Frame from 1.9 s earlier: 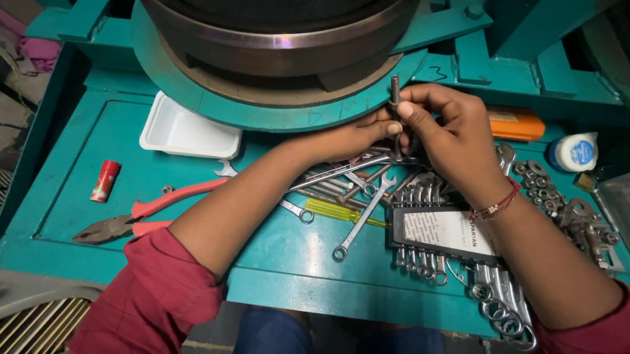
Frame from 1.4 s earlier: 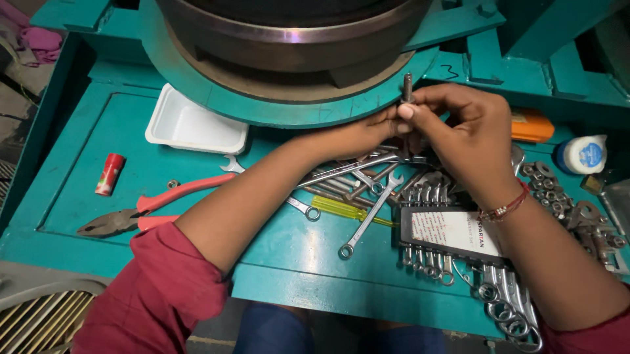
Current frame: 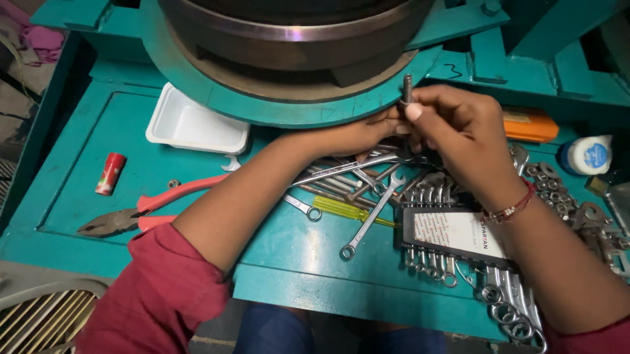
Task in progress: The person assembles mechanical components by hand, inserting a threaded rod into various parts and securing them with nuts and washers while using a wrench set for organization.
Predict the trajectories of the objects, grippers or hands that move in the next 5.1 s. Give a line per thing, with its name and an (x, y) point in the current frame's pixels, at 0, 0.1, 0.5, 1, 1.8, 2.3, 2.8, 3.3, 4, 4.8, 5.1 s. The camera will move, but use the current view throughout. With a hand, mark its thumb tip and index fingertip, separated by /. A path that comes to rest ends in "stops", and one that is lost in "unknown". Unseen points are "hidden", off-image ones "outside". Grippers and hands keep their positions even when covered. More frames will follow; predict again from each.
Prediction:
small steel hex nut: (406, 103) (405, 104) (406, 103) (404, 109) (407, 111) (408, 112) (407, 115) (408, 117) (407, 120) (406, 124) (400, 127)
left hand: (406, 129)/(411, 139) (412, 128)/(417, 138) (409, 125)/(410, 136) (406, 127)/(423, 123) (401, 129)/(405, 144) (416, 126)/(420, 141) (412, 129)/(416, 146) (408, 129)/(403, 144) (400, 147)/(410, 134) (402, 146)/(420, 125) (408, 153)/(416, 132)
right hand: (410, 110)/(400, 102) (412, 109)/(399, 105) (413, 105)/(406, 102) (451, 99)/(432, 122) (451, 101)/(422, 106) (448, 107)/(420, 107) (446, 103)/(427, 113) (443, 113)/(420, 111) (443, 110)/(423, 117) (446, 106)/(416, 114) (440, 108)/(411, 109)

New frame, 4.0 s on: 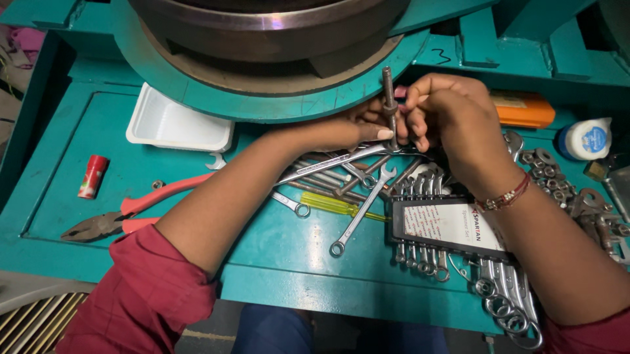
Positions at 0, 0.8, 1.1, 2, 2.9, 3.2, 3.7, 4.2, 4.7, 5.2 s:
small steel hex nut: (391, 108) (390, 113) (385, 116) (390, 112) (390, 114) (389, 114) (390, 115) (391, 119) stops
left hand: (388, 136)/(399, 123) (390, 135)/(409, 113) (397, 142)/(404, 120) (394, 139)/(403, 133) (393, 138)/(405, 124) (395, 139)/(405, 130) (399, 137)/(415, 116) (397, 139)/(406, 98) (402, 143)/(402, 125) (402, 138)/(408, 107)
right hand: (428, 96)/(408, 105) (431, 92)/(400, 102) (424, 94)/(395, 97) (430, 93)/(406, 107) (437, 86)/(414, 102) (435, 84)/(416, 104) (429, 104)/(401, 109) (434, 89)/(414, 110) (424, 105)/(395, 106) (428, 95)/(410, 115)

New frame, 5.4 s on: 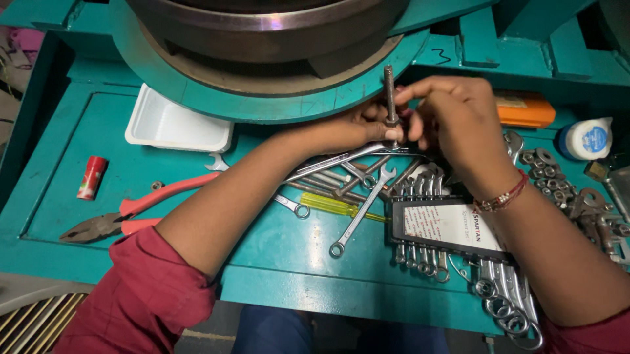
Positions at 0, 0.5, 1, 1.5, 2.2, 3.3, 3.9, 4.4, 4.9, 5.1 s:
left hand: (399, 138)/(403, 114) (391, 132)/(407, 103) (396, 135)/(406, 103) (387, 137)/(398, 107) (399, 95)/(408, 105) (399, 100)/(395, 117) (398, 100)/(386, 130) (400, 102)/(388, 126) (399, 103)/(387, 125) (400, 100)/(399, 111)
right hand: (430, 97)/(405, 107) (432, 88)/(417, 116) (427, 96)/(401, 108) (401, 108)/(394, 112) (402, 104)/(393, 112) (423, 124)/(402, 105) (425, 123)/(402, 110) (423, 111)/(406, 109) (426, 117)/(403, 108) (423, 112)/(410, 117)

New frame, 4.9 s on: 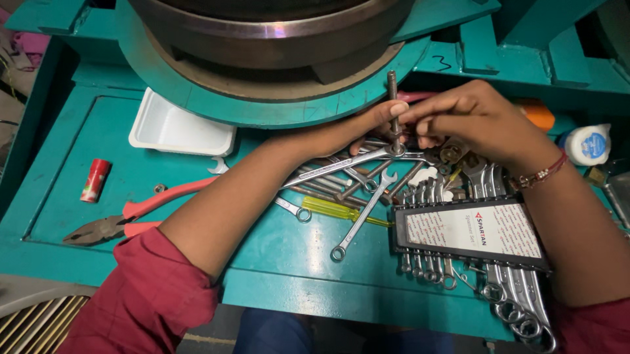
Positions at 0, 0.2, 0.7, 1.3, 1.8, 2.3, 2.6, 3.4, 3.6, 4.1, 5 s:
left hand: (402, 110)/(390, 131) (404, 107)/(402, 118) (401, 109)/(387, 141) (403, 103)/(399, 120) (403, 106)/(397, 124) (402, 105)/(396, 131) (401, 105)/(389, 135) (403, 104)/(397, 129) (403, 107)/(394, 129) (402, 108)/(391, 132) (405, 104)/(396, 128)
right hand: (428, 123)/(406, 114) (426, 118)/(412, 123) (426, 125)/(404, 116) (422, 116)/(408, 123) (424, 126)/(400, 114) (422, 120)/(408, 125) (420, 125)/(403, 125) (417, 122)/(404, 126) (425, 126)/(401, 114) (419, 127)/(403, 128) (420, 127)/(408, 135)

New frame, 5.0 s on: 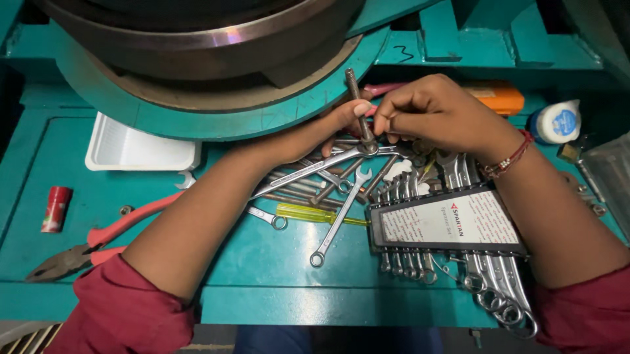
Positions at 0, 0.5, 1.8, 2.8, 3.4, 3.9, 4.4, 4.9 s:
long threaded steel bolt: (360, 111) (361, 113) (362, 113) (366, 114) (367, 111) (379, 121) (374, 132) (365, 119)
small steel hex nut: (368, 140) (369, 142) (371, 147) (374, 149) (377, 147) (381, 145) (386, 142) (391, 139)
left hand: (367, 105)/(364, 128) (364, 106)/(363, 127) (368, 106)/(373, 120) (373, 107)/(378, 115) (370, 104)/(392, 90) (383, 131)/(395, 126) (379, 134)/(395, 128) (362, 119)/(384, 113)
right hand: (387, 125)/(377, 134) (389, 127)/(373, 129) (391, 128)/(383, 141) (390, 127)/(373, 131) (394, 130)/(376, 130) (389, 163)/(386, 148) (392, 166)/(404, 153) (396, 159)/(387, 143)

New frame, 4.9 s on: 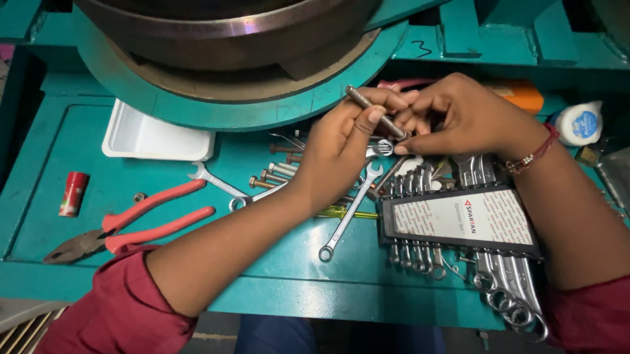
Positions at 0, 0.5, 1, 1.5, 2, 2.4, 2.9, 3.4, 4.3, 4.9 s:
small steel hex nut: (402, 135) (419, 120) (413, 97) (413, 101) (412, 104) (413, 104) (410, 110) (408, 116) hidden hidden
left hand: (375, 112)/(398, 107) (388, 121)/(398, 111) (371, 97)/(391, 88) (363, 97)/(390, 98) (360, 100)/(388, 98) (361, 104)/(385, 98) (357, 99)/(381, 98) (354, 101)/(377, 101) (379, 100)/(387, 94) (403, 129)/(406, 112)
right hand: (406, 155)/(398, 139) (416, 139)/(413, 117) (416, 95)/(391, 92) (411, 101)/(400, 102) (421, 97)/(408, 115) (409, 130)/(408, 125) (410, 104)/(402, 118) (406, 128)/(403, 117) (417, 123)/(424, 106) (606, 118)/(607, 111)

